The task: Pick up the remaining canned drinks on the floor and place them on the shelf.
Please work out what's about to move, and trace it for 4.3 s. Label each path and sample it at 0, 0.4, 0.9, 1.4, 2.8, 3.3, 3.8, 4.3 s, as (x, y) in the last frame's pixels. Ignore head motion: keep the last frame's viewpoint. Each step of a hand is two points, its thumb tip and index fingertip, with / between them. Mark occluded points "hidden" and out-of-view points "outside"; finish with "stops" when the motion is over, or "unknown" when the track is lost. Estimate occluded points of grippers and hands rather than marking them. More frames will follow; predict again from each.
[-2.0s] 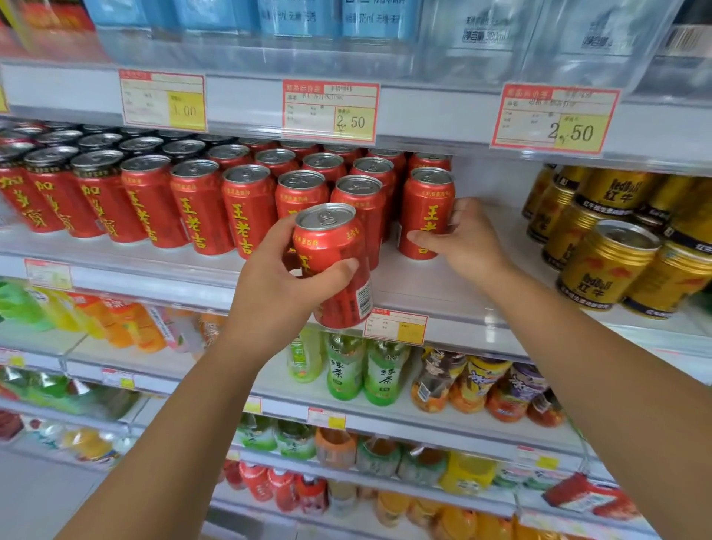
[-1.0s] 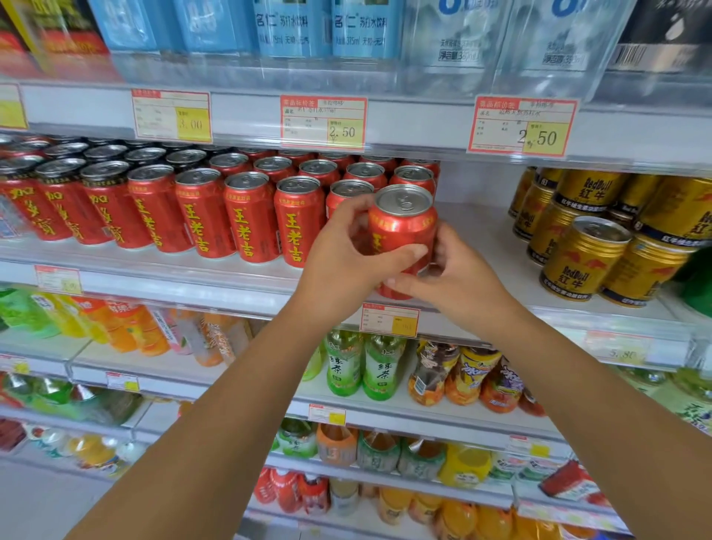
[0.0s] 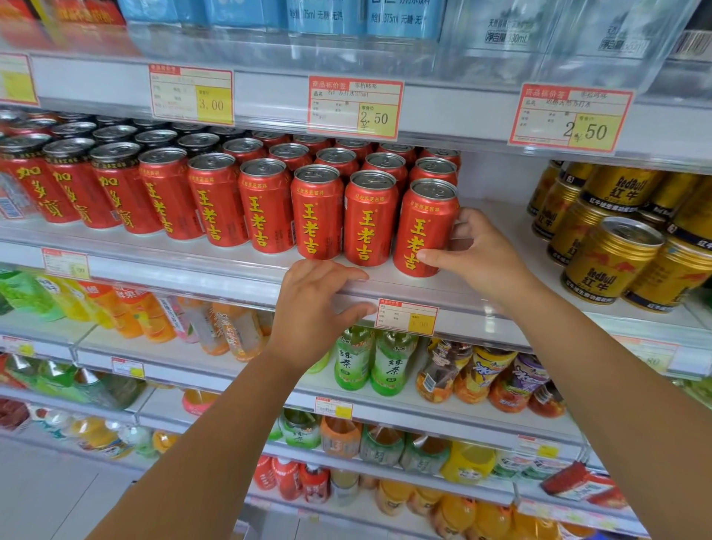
red herbal tea can: hidden hidden outside outside outside (663, 481) (538, 250) (498, 236)
red herbal tea can: hidden hidden outside outside outside (527, 414) (386, 302) (381, 280)
left hand: (376, 304)/(365, 276) (375, 306)/(363, 276) (432, 370)/(442, 356) outside outside (560, 473)/(529, 385) (417, 317)/(391, 255) (408, 273)/(384, 222)
right hand: (414, 254)/(440, 217) (414, 251)/(438, 223) (537, 317)/(558, 290) outside outside (613, 488)/(687, 459) (513, 269)/(557, 204) (465, 248)/(516, 199)

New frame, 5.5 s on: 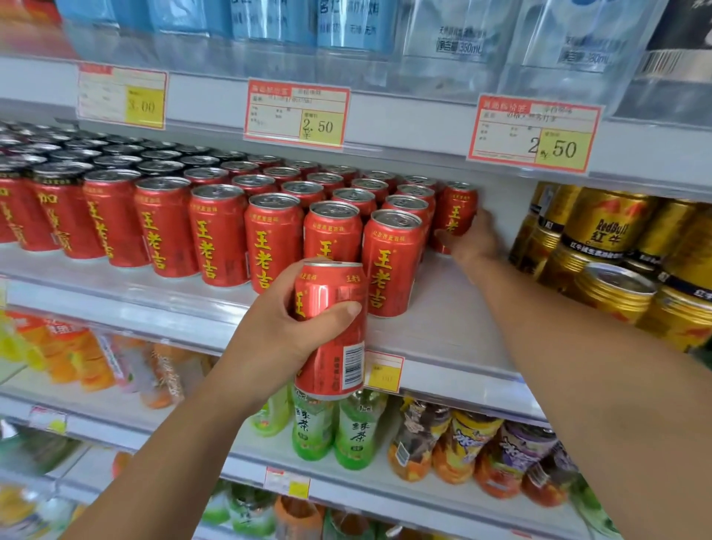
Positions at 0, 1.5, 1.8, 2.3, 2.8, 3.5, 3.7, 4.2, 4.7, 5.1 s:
red herbal tea can: (454, 216) (460, 189) (460, 189) hidden hidden hidden hidden hidden hidden hidden
red herbal tea can: (330, 328) (451, 236) (453, 231) (460, 222) stops
left hand: (356, 309)/(346, 271) (380, 355)/(365, 328) (379, 356)/(365, 327) (414, 378)/(417, 339) outside outside outside outside outside outside
right hand: (437, 232)/(471, 213) (441, 254)/(470, 222) (444, 247)/(474, 217) (537, 273)/(547, 241) outside outside outside outside outside outside

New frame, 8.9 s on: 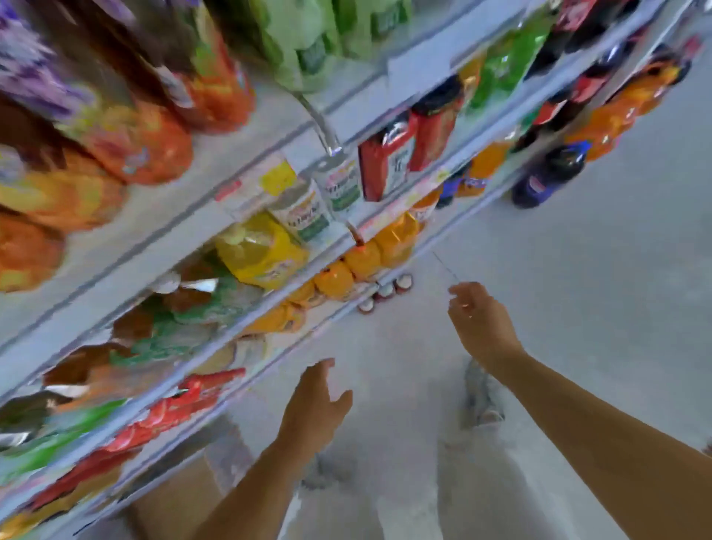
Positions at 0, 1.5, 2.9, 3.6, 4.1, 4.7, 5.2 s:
red herbal tea can: (404, 283) (437, 316) hidden hidden hidden hidden hidden
red herbal tea can: (366, 304) (387, 315) hidden hidden hidden hidden hidden
left hand: (349, 389)/(333, 358) (408, 333)/(384, 319) unknown
right hand: (456, 301)/(446, 290) (421, 327)/(435, 316) unknown

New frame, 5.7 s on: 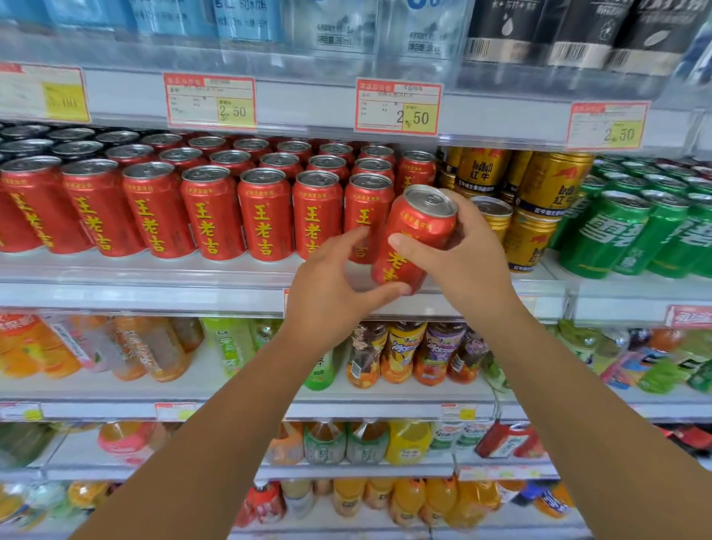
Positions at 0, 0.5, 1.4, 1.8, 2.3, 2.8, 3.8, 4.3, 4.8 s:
red herbal tea can: (413, 238) (416, 225) (414, 204) (413, 200) (419, 186) stops
red herbal tea can: hidden hidden outside outside outside outside outside (490, 535) (505, 397)
left hand: (408, 288)/(374, 229) (346, 299)/(335, 272) (346, 298)/(334, 272) (348, 297)/(333, 272) (369, 326)/(370, 303) outside outside outside/(467, 534) (483, 446)/(479, 382)
right hand: (389, 238)/(422, 190) (401, 219)/(444, 189) (406, 230)/(441, 174) (406, 226)/(442, 172) (487, 279)/(486, 253) outside outside outside/(483, 536) (481, 420)/(495, 376)

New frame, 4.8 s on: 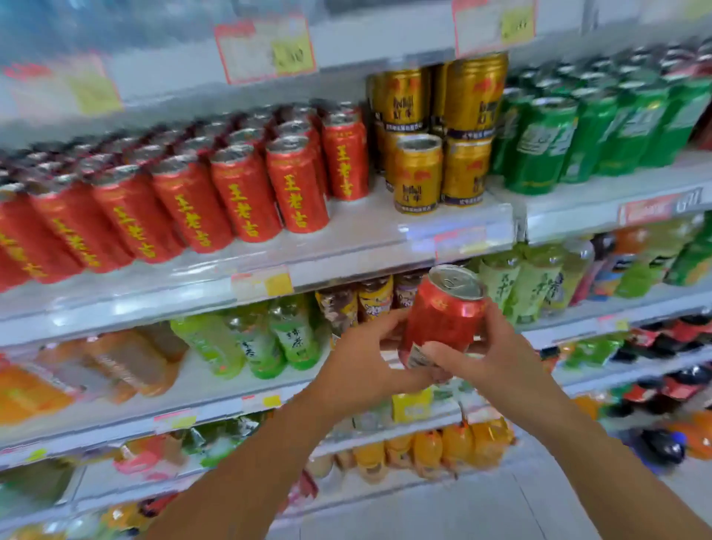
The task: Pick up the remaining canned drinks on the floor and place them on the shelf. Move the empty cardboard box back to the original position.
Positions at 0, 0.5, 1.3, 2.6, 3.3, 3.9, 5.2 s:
red herbal tea can: (443, 323) (347, 174) (346, 179) (343, 173) (340, 179) hidden hidden
left hand: (441, 377)/(434, 319) (286, 270)/(267, 235) (290, 278)/(263, 247) (287, 278)/(261, 248) (276, 422)/(269, 396) outside outside
right hand: (428, 352)/(443, 308) (322, 198)/(358, 152) (324, 207)/(369, 158) (331, 201)/(374, 154) (346, 314)/(338, 291) outside/(250, 533) outside

